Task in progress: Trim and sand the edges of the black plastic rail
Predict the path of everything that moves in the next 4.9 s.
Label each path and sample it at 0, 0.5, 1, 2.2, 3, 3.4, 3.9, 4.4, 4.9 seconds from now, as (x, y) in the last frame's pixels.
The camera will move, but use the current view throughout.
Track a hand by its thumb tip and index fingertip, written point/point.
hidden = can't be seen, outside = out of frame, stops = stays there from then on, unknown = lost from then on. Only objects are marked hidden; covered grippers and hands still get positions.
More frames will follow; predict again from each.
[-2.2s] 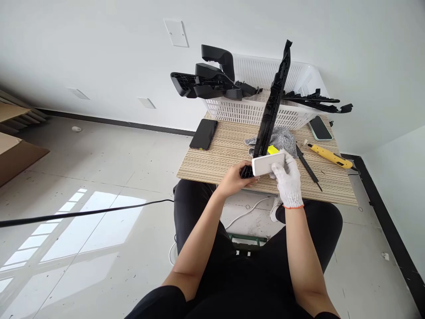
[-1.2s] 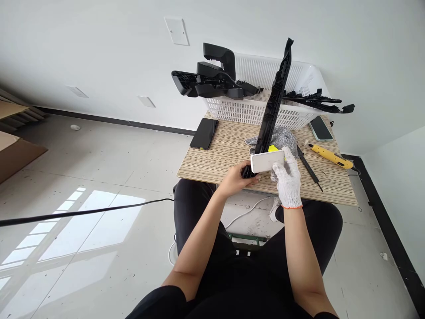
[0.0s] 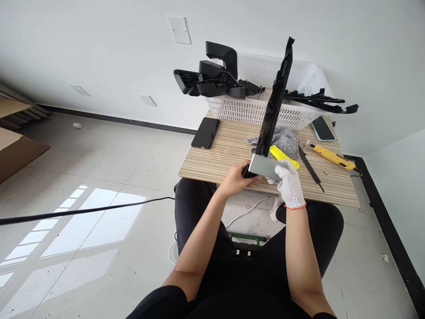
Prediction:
white and grey sanding block: (266, 167) (260, 173) (259, 174) (261, 167) (271, 160) (273, 157) (266, 159) (265, 161) (266, 168)
right hand: (274, 170)/(276, 169) (269, 168)/(272, 157) (269, 167)/(271, 157) (270, 165)/(272, 153) (277, 160)/(279, 153) (280, 163)/(286, 150) (278, 160)/(279, 170) (277, 159)/(283, 170) (277, 165)/(280, 170)

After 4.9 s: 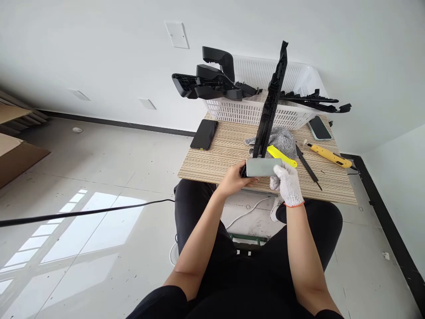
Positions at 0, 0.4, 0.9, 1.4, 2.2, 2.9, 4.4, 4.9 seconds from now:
white and grey sanding block: (264, 167) (267, 162) (262, 168) (265, 169) (259, 172) (262, 167) (272, 155) (260, 169)
right hand: (274, 164)/(277, 169) (275, 161)/(272, 159) (275, 165)/(272, 163) (272, 164)/(274, 158) (267, 168)/(267, 162) (267, 168)/(266, 162) (276, 166)/(278, 169) (268, 165)/(269, 160)

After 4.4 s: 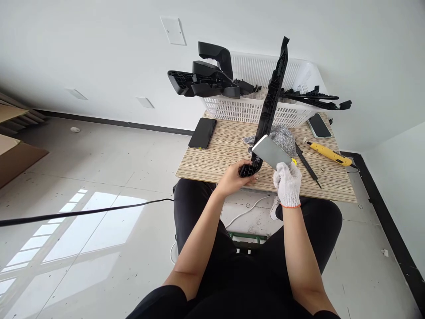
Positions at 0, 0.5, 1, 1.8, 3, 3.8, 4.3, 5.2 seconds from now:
white and grey sanding block: (272, 153) (259, 168) (254, 173) (265, 163) (259, 164) (258, 160) (262, 163) (266, 153)
right hand: (276, 164)/(277, 168) (267, 163)/(269, 159) (265, 165)/(266, 156) (276, 164)/(276, 150) (270, 158)/(272, 163) (268, 162)/(274, 167) (273, 165)/(276, 162) (277, 158)/(282, 145)

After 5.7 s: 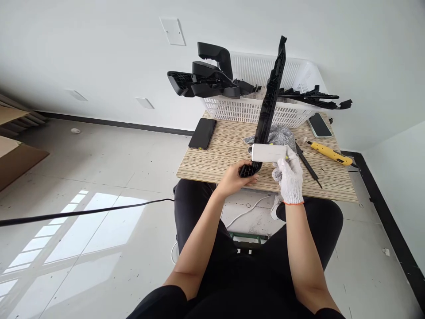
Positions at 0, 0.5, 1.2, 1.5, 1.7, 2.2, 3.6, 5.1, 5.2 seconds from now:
right hand: (281, 157)/(284, 145) (279, 156)/(282, 145) (281, 154)/(282, 146) (279, 155)/(280, 147) (278, 155)/(278, 148) (280, 154)/(280, 148) (283, 154)/(283, 148) (279, 151)/(278, 159) (278, 152)/(278, 160)

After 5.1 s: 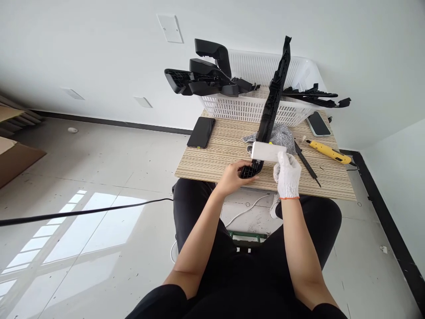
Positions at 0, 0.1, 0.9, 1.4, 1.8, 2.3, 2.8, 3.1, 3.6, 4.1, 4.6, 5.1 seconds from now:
long black plastic rail: (272, 108) (273, 108) (272, 108) (272, 107) (269, 107) (259, 105) (265, 106) (265, 106) (266, 106) (266, 106) (266, 107) (267, 112)
left hand: (259, 178)/(255, 167) (259, 178)/(255, 167) (259, 177)/(254, 167) (259, 177)/(255, 168) (258, 177)/(254, 167) (258, 175)/(253, 165) (258, 176)/(253, 166) (258, 177)/(254, 165) (258, 177)/(254, 165) (258, 176)/(254, 166) (258, 172)/(253, 164) (254, 169)/(249, 153)
right hand: (278, 150)/(278, 158) (277, 151)/(278, 159) (281, 157)/(282, 153) (276, 157)/(275, 149) (279, 156)/(277, 149) (278, 156)/(276, 150) (278, 155)/(274, 149) (279, 155)/(276, 148) (280, 154)/(276, 148) (279, 155)/(275, 148) (281, 156)/(280, 147) (277, 155)/(278, 159)

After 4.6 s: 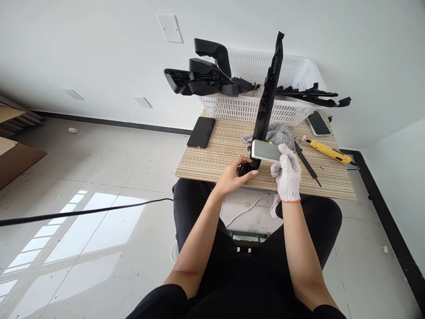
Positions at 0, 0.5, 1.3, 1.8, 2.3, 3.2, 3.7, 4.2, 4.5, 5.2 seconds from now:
long black plastic rail: (266, 106) (267, 111) (270, 113) (267, 116) (266, 116) (257, 119) (256, 119) (257, 118) (258, 118) (255, 121)
white and grey sanding block: (268, 152) (270, 150) (273, 155) (277, 150) (273, 151) (268, 155) (263, 165) (269, 155) (273, 153) (261, 160)
left hand: (258, 172)/(253, 163) (253, 169)/(249, 153) (254, 173)/(253, 152) (252, 168)/(252, 158) (250, 169)/(251, 158) (254, 169)/(258, 158) (253, 167)/(258, 160) (251, 166)/(257, 155) (251, 165)/(254, 152) (247, 159)/(248, 165)
right hand: (281, 155)/(279, 147) (277, 155)/(278, 158) (278, 151)/(281, 150) (279, 153)/(292, 139) (276, 153)/(285, 140) (276, 153)/(282, 140) (269, 159)/(275, 142) (269, 156)/(286, 137) (270, 158)/(271, 146) (263, 160)/(266, 143)

